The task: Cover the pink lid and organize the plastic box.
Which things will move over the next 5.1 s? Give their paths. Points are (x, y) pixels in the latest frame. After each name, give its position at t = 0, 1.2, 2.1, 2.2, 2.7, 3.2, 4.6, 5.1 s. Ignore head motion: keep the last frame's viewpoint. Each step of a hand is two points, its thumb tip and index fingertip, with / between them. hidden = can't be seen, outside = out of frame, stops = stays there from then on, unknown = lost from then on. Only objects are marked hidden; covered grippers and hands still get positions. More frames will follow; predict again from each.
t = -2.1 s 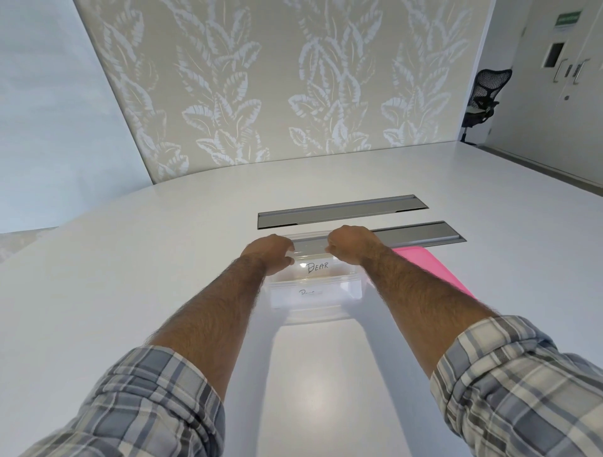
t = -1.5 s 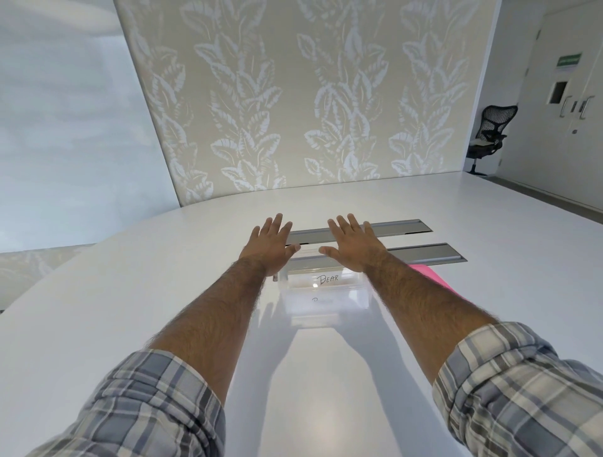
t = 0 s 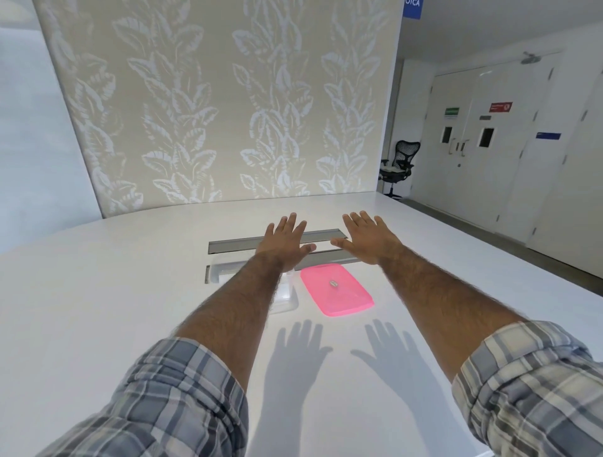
pink plastic lid: (336, 288) (336, 289) (344, 280) (344, 277) (332, 266) (288, 242) (254, 265) (253, 270)
left hand: (312, 244)/(302, 220) (330, 289)/(310, 290) (327, 285)/(325, 274) (328, 281)/(326, 272) (308, 262)/(312, 256) (260, 251)/(257, 254) (215, 253)/(207, 259) (216, 257)/(210, 264)
right hand: (334, 239)/(347, 214) (353, 280)/(363, 277) (364, 282)/(367, 285) (365, 278)/(367, 282) (355, 252)/(357, 250) (321, 235)/(321, 235) (279, 262)/(292, 261) (275, 259)/(294, 262)

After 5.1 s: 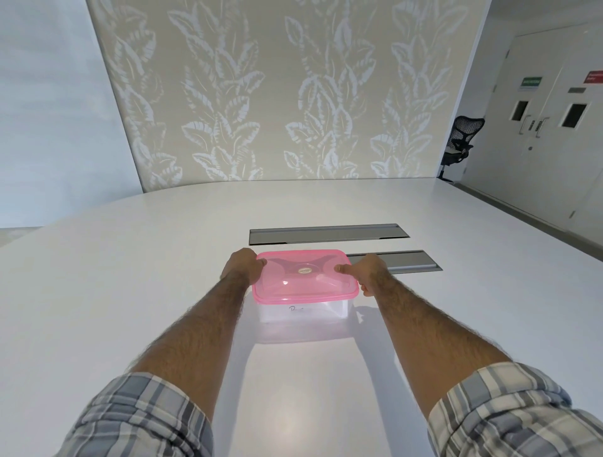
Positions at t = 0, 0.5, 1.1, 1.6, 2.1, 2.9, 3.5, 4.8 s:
left hand: (262, 259)/(255, 266) (266, 253)/(259, 257) (265, 247)/(262, 255) (264, 245)/(258, 252) (262, 248)/(260, 254) (299, 261)/(273, 248) stops
right hand: (333, 269)/(357, 274) (341, 259)/(352, 266) (347, 254)/(352, 258) (346, 252)/(351, 258) (345, 252)/(350, 257) (344, 249)/(349, 263) (351, 257)/(354, 273) (336, 242)/(339, 250)

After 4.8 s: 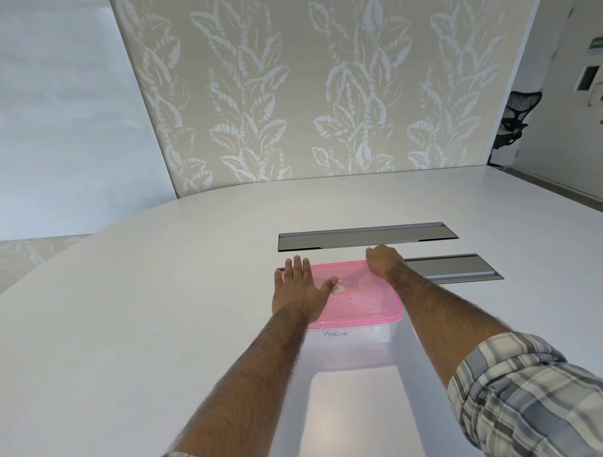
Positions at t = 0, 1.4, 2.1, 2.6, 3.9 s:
right hand: (373, 250)/(376, 259) (355, 237)/(368, 251) (364, 246)/(370, 255) (358, 248)/(369, 253) (343, 270)/(357, 264)

